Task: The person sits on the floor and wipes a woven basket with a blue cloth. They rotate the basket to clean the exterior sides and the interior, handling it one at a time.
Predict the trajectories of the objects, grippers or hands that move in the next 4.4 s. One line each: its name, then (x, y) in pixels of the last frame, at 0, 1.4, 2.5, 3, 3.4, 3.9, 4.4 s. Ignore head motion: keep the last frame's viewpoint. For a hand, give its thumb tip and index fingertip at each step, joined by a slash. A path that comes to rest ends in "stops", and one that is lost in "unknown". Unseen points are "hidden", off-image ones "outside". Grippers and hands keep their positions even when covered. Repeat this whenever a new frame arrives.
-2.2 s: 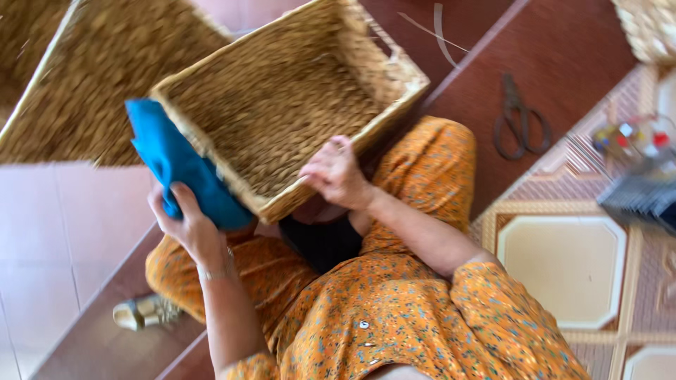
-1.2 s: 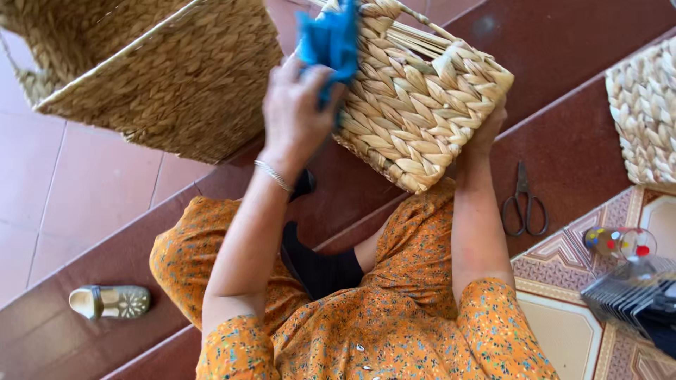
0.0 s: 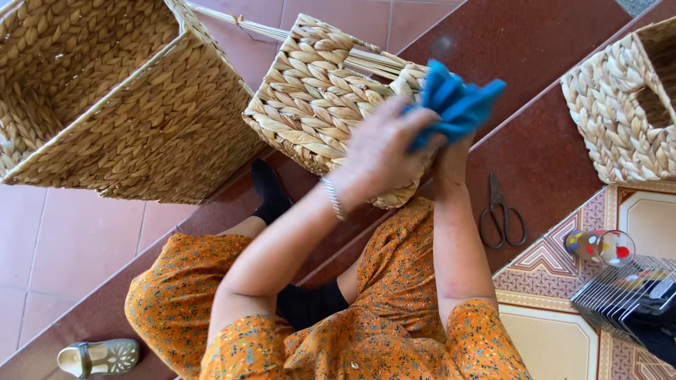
small rectangular woven basket: (340, 111) (366, 95) (372, 100) (386, 96) (359, 94) (382, 97) (394, 114)
blue cloth: (452, 106) (433, 134) (297, 52) (410, 98) (285, 62) (403, 115) (345, 87)
left hand: (427, 143)/(422, 125) (429, 166)/(441, 158) (290, 90)/(291, 78) (393, 127)/(395, 111) (269, 109)/(270, 93) (367, 156)/(373, 141) (338, 141)/(340, 124)
right hand: (483, 110)/(455, 95) (463, 85)/(445, 83) (459, 82)/(447, 81) (481, 125)/(489, 112) (584, 238)/(602, 241) (605, 239)/(603, 239) (473, 225)/(515, 190)

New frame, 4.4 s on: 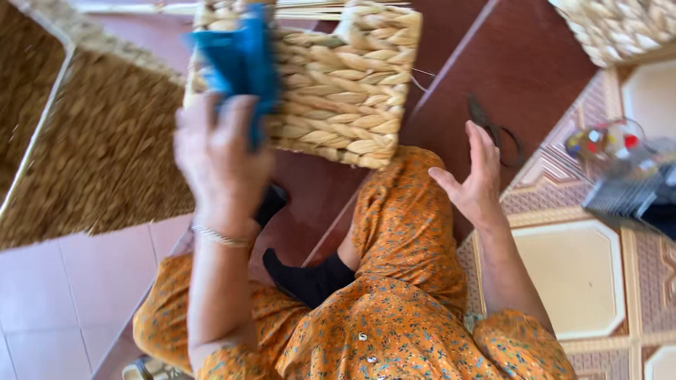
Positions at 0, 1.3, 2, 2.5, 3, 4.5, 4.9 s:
small rectangular woven basket: (306, 82) (314, 64) (322, 61) (302, 137) (285, 136) (310, 123) (313, 135)
blue cloth: (241, 69) (253, 127) (286, 168) (227, 196) (291, 146) (273, 166) (323, 127)
left hand: (257, 130)/(251, 112) (279, 135)/(261, 136) (275, 158)/(277, 151) (235, 190)/(223, 198) (265, 175)/(269, 159) (267, 208)/(264, 203) (264, 211)/(263, 203)
right hand: (436, 172)/(469, 123) (356, 109)/(381, 59) (393, 20)/outside (396, 95)/(404, 87) (296, 156)/(288, 114) (298, 175)/(283, 171) (328, 158)/(327, 147)

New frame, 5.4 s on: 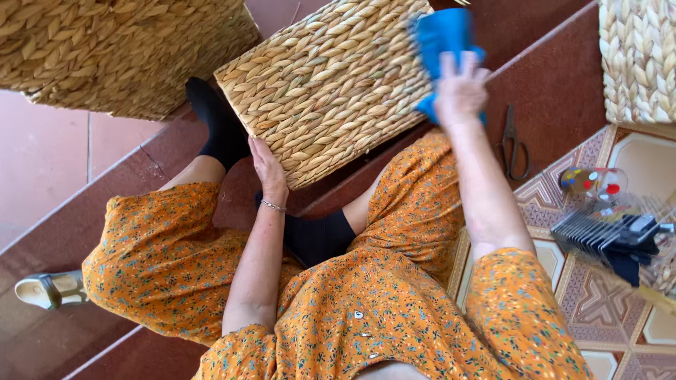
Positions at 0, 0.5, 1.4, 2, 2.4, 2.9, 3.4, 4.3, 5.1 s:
small rectangular woven basket: (336, 87) (348, 78) (346, 67) (346, 80) (353, 37) (355, 33) (356, 19) (364, 15) (370, 16)
blue cloth: (446, 51) (253, 47) (234, 50) outside (478, 31) (295, 68) (324, 1) (268, 73) (285, 38)
left hand: (257, 141)/(252, 132) (233, 86)/(207, 75) (230, 80)/(204, 69) (230, 77)/(216, 71) (239, 92)/(222, 77) (262, 95)/(234, 85) (264, 95)/(234, 82) (265, 95)/(238, 78) (283, 86)/(242, 47)
right hand: (437, 84)/(440, 62) (279, 73)/(264, 57) (269, 73)/(252, 61) outside (484, 18)/outside (308, 89)/(302, 71) (336, 41)/(329, 24) (297, 86)/(278, 78) (306, 50)/(287, 40)

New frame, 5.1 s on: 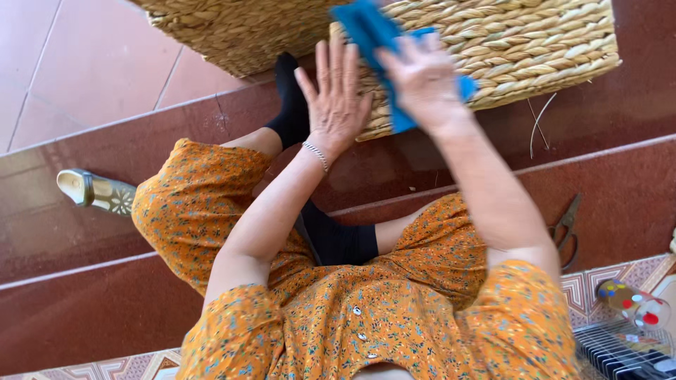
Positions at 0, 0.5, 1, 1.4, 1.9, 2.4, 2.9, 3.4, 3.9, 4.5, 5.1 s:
small rectangular woven basket: (475, 58) (470, 55) (464, 67) (462, 91) (469, 85) (466, 67) stops
blue cloth: (389, 53) (463, 55) (586, 56) (545, 78) (496, 70) (550, 76) (547, 80) (544, 78) (543, 78) (494, 58) (437, 77)
left hand: (369, 94)/(348, 49) (377, 32)/(365, 0) (388, 49)/(373, 17) (389, 49)/(382, 54) (380, 31)/(372, 36) (446, 119)/(446, 103) (443, 104)/(443, 103) (441, 105)/(435, 100) (433, 112)/(436, 98) (356, 90)/(324, 64) (346, 98)/(322, 75)
right hand: (403, 69)/(390, 55) (461, 88)/(457, 72) (577, 82)/(584, 54) (560, 71)/(594, 31) (507, 91)/(495, 77) (559, 65)/(563, 46) (564, 58)/(559, 51) (558, 62)/(557, 50) (556, 60)/(567, 38) (508, 91)/(499, 75) (459, 95)/(446, 83)

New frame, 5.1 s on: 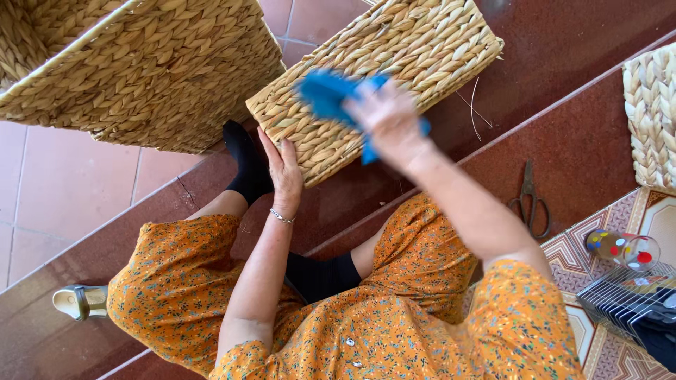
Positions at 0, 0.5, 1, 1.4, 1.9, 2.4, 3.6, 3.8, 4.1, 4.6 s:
small rectangular woven basket: (375, 87) (401, 117) (395, 135) (402, 133) (359, 124) (361, 125) (359, 113) (358, 114) (365, 115) (357, 119)
blue cloth: (349, 103) (389, 74) (500, 63) (537, 70) (458, 105) (372, 172) (304, 192) (330, 193) (261, 101) (423, 35)
left hand: (283, 143)/(258, 129) (328, 196)/(292, 176) (316, 197)/(297, 181) (314, 181)/(315, 158) (313, 192)/(305, 159) (305, 192)/(299, 161) (248, 172)/(270, 155) (270, 164)/(281, 153) (297, 172)/(281, 158) (296, 171)/(283, 157)
right hand: (373, 112)/(358, 106) (401, 112)/(390, 94) (519, 76)/(512, 57) (544, 61)/(543, 44) (466, 111)/(467, 95) (391, 182)/(378, 173) (317, 207)/(295, 194) (350, 199)/(332, 193) (299, 123)/(276, 110) (440, 41)/(428, 20)

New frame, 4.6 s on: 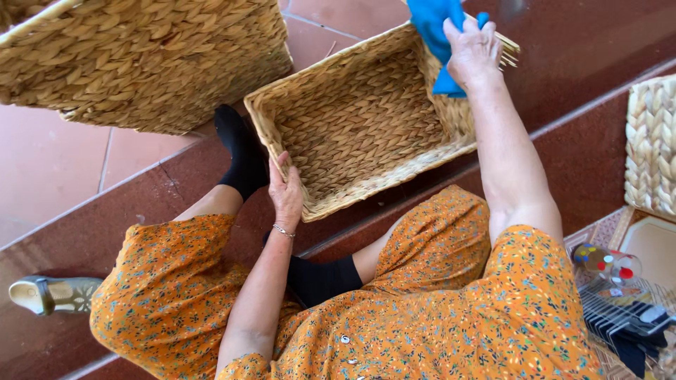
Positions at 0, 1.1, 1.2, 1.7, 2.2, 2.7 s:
small rectangular woven basket: (364, 118) (369, 126) (365, 125) (378, 132) (372, 139) (369, 124)
blue cloth: (444, 37) (382, 175) (434, 154) (324, 206) (466, 153) (359, 196)
left hand: (293, 166)/(281, 149) (311, 202)/(287, 190) (310, 201)/(287, 190) (307, 196)/(292, 187) (310, 192)/(298, 183) (308, 190)/(306, 187)
right hand: (460, 46)/(451, 21) (402, 184)/(386, 175) (444, 166)/(433, 154) (341, 232)/(321, 215) (473, 171)/(459, 157) (384, 203)/(366, 195)

